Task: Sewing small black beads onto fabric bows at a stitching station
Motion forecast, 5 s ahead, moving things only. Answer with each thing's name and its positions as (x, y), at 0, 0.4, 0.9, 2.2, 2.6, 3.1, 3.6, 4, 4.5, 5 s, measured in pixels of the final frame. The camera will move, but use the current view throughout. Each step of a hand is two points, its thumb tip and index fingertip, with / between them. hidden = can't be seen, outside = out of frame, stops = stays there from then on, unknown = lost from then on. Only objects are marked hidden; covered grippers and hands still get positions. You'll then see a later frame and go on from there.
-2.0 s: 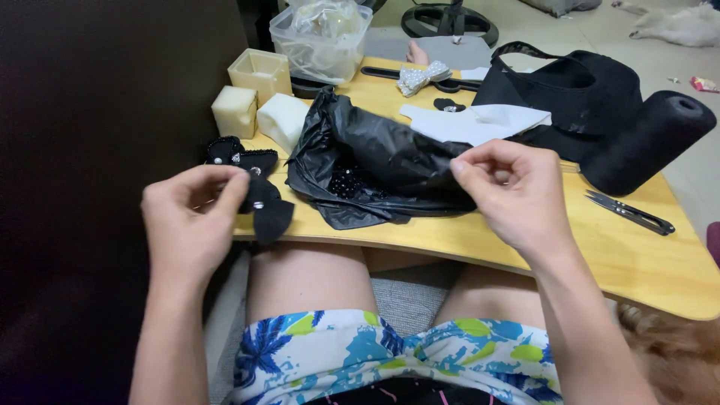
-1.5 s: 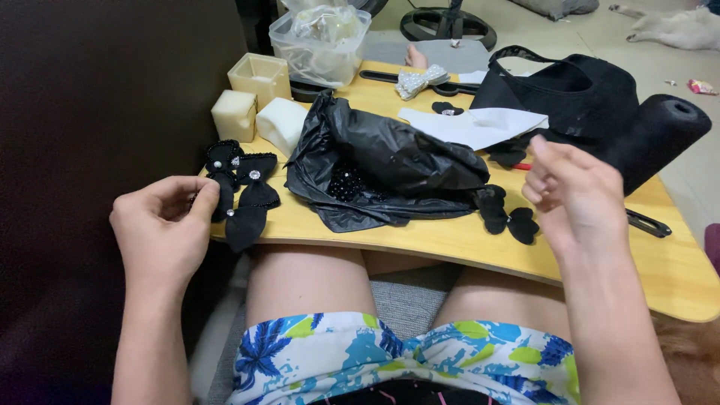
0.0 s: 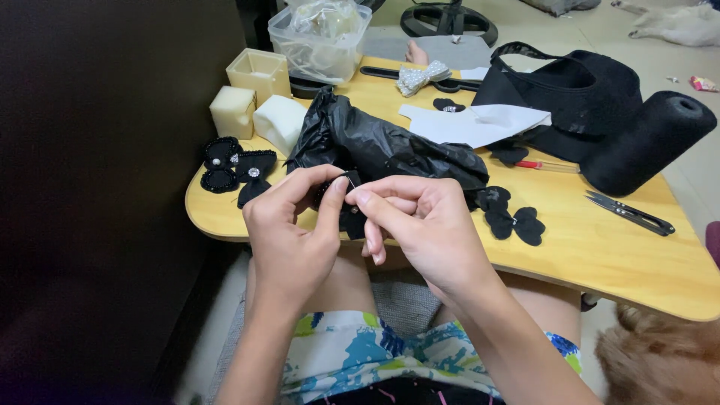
black fabric bow with partly beaded edge: (353, 209) (353, 209) (350, 208) (277, 211) (297, 239) (361, 263) (369, 252) (353, 222) (358, 230) (360, 237)
sewing needle with thread: (351, 185) (356, 183) (355, 184) (602, 130) (545, 152) (470, 180) (387, 212) (392, 200) (396, 203) (401, 207)
left hand: (337, 187)/(339, 174) (342, 191)/(344, 177) (338, 190)/(339, 178) (260, 188)/(266, 169) (291, 213)/(300, 199) (370, 235)/(379, 238) (374, 226)/(385, 218) (367, 207)/(375, 196) (373, 214)/(376, 212) (378, 224)/(384, 218)
right hand: (364, 200)/(349, 201) (366, 195)/(352, 203) (368, 199)/(368, 178) (603, 134)/(593, 136) (547, 116)/(532, 130) (383, 228)/(386, 244) (397, 215)/(394, 226) (397, 201)/(395, 221) (425, 174)/(408, 190) (405, 198)/(403, 206)

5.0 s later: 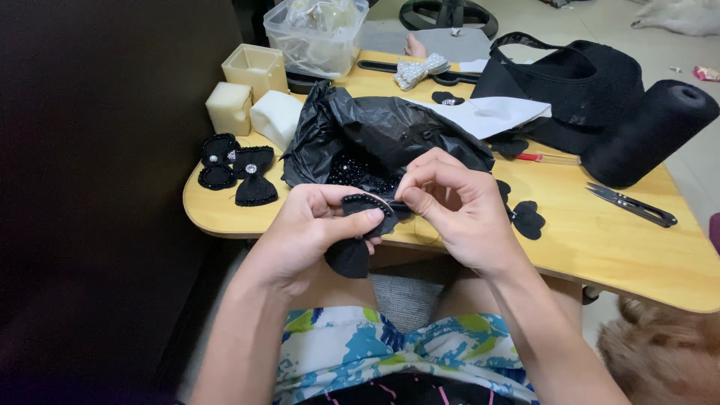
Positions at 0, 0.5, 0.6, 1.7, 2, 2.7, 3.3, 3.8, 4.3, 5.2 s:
left hand: (374, 220)/(380, 214) (375, 220)/(383, 213) (376, 220)/(384, 214) (378, 222)/(383, 219) (377, 218)/(382, 213) (376, 217)/(384, 212) (376, 219)/(384, 213) (377, 218)/(384, 216) (374, 216)/(383, 206) (373, 208)/(378, 197)
right hand: (401, 194)/(400, 202) (401, 198)/(400, 205) (401, 199)/(400, 204) (396, 204)/(393, 208) (396, 201)/(394, 207) (401, 201)/(398, 204) (398, 201)/(395, 206) (396, 204)/(393, 208) (397, 203)/(389, 197) (383, 212)/(372, 194)

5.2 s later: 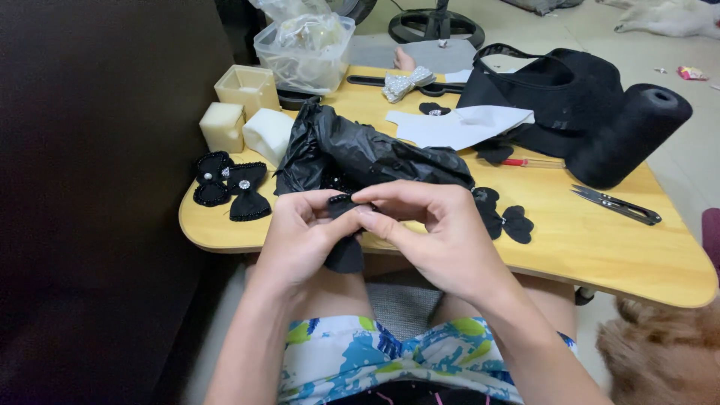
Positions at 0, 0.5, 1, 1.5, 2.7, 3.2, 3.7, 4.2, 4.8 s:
black fabric bow with partly beaded edge: (347, 234) (311, 225) (246, 228) (226, 231) (346, 248) (346, 249) (347, 251) (348, 257) (347, 260)
sewing needle with thread: hidden hidden (618, 120) (570, 132) (385, 213) (389, 216) (388, 223) (391, 235) (391, 238)
left hand: (360, 217)/(365, 206) (321, 213)/(314, 217) (256, 237)/(258, 228) (217, 204)/(231, 195) (371, 225)/(380, 226) (370, 226)/(383, 227) (372, 229)/(387, 233) (377, 238)/(386, 247) (376, 243)/(389, 250)
right hand: (368, 221)/(357, 204) (448, 166)/(437, 152) (609, 123)/(602, 114) (572, 138)/(554, 133) (392, 205)/(387, 208) (395, 208)/(390, 211) (394, 213)/(392, 216) (393, 226)/(390, 231) (394, 226)/(391, 233)

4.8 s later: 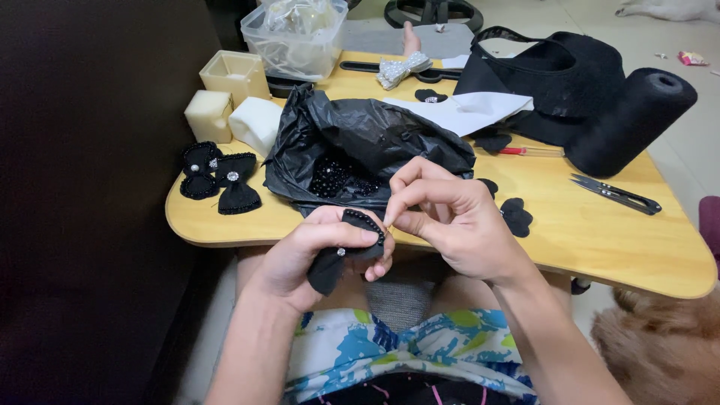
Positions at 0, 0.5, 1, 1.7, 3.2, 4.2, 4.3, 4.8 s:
black fabric bow with partly beaded edge: (341, 251) (341, 247) (341, 241) (346, 218) (293, 175) (407, 224) (408, 223) (374, 219)
left hand: (370, 234)/(384, 241) (372, 230)/(383, 239) (372, 222)/(381, 231) (367, 195)/(370, 194) (310, 169)/(303, 145) (400, 189)/(399, 187) (404, 189)/(403, 188) (368, 188)/(365, 182)
right hand: (389, 216)/(386, 223) (393, 220)/(390, 225) (393, 213)/(387, 219) (369, 207)/(369, 192) (453, 150)/(450, 125) (414, 178)/(410, 184) (413, 178)/(409, 184) (418, 181)/(416, 194)

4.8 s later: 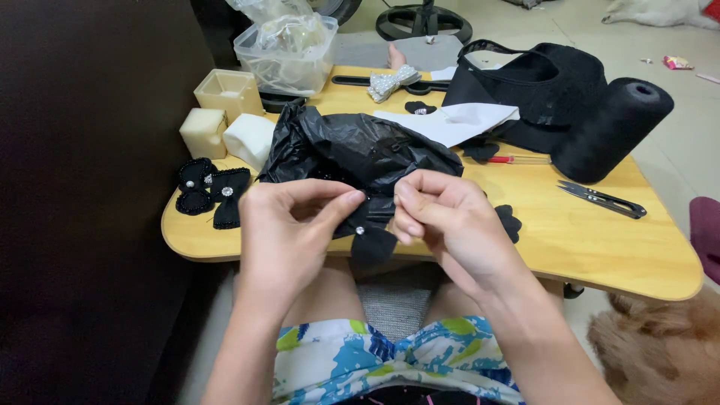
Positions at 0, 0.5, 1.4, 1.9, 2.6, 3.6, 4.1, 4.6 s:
black fabric bow with partly beaded edge: (360, 230) (342, 229) (271, 224) (239, 231) (248, 233) stops
sewing needle with thread: hidden hidden hidden hidden hidden (381, 151) (371, 170) (359, 196)
black butterfly-shaped fabric bow: (505, 223) (505, 223) hidden hidden hidden (501, 246) (523, 222) (536, 253)
left hand: (353, 200)/(351, 193) (334, 201)/(335, 193) (257, 198)/(252, 189) (223, 205)/(216, 200) (239, 212)/(239, 205) (338, 201)/(332, 205) (341, 197)/(336, 197) (346, 182)/(326, 175)
right hand: (402, 191)/(400, 204) (398, 184)/(394, 102) (479, 163)/(469, 192) (508, 156)/(491, 143) (476, 164)/(466, 153) (388, 162)/(373, 156) (381, 164)/(368, 161) (369, 200)/(350, 190)

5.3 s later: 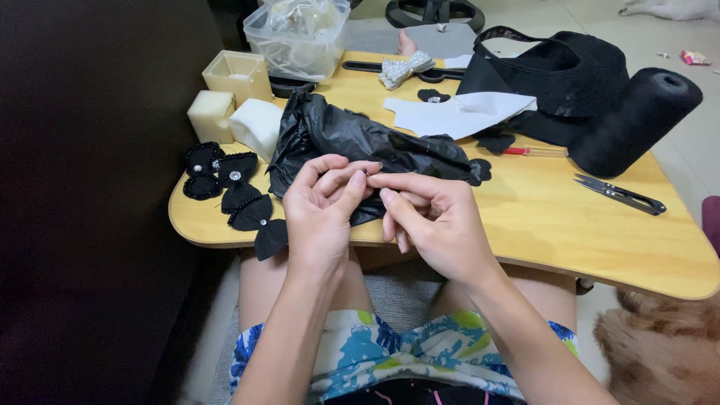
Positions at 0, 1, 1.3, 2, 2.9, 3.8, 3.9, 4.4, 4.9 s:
sewing needle with thread: (377, 188) (380, 192) (389, 177) hidden hidden hidden hidden hidden (392, 186)
left hand: (360, 173)/(342, 161) (370, 185)/(355, 159) (392, 191)/(377, 161) (384, 213)/(385, 210) (349, 173)/(354, 179) (357, 187)/(360, 185) (349, 184)/(354, 179) (347, 181)/(352, 176) (358, 162)/(354, 152)
right hand: (388, 197)/(369, 179) (392, 200)/(377, 193) (397, 192)/(391, 166) (386, 141)/(379, 143) (410, 141)/(408, 143) (432, 159)/(424, 160) (430, 160)/(420, 160) (403, 178)/(399, 178) (398, 187)/(395, 186)

